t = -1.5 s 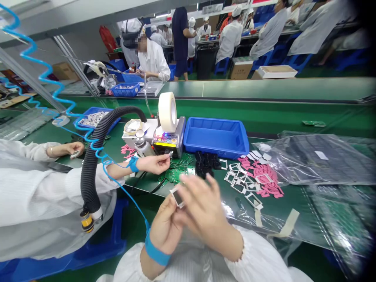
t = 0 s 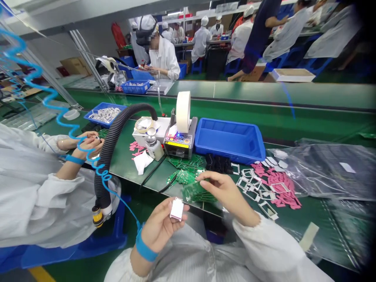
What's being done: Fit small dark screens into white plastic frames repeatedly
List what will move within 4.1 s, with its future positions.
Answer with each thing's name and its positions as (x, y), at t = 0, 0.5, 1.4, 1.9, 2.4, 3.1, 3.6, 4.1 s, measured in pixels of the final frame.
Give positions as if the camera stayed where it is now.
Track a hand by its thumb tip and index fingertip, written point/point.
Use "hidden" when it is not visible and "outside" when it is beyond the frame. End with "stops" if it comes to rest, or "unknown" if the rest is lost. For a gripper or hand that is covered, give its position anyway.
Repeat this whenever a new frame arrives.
green circuit board: (193, 192) (238, 216) (258, 196) (297, 104) (303, 113) (313, 131) stops
empty white plastic frame: (236, 168) (236, 168) (236, 168) (236, 168) (236, 168) (238, 168) (212, 212) (192, 227)
left hand: (175, 202)/(180, 200) (197, 209)/(209, 214) (207, 200)/(210, 194) (194, 190)/(195, 186) (188, 195)/(186, 193) (196, 204)/(199, 203) (210, 211)/(212, 206) (191, 225)/(196, 212)
right hand: (196, 181)/(194, 183) (205, 202)/(204, 200) (207, 208)/(210, 198) (270, 126)/(273, 123) (262, 121)/(264, 120) (240, 169)/(243, 172) (216, 219)/(213, 226) (222, 179)/(221, 175)

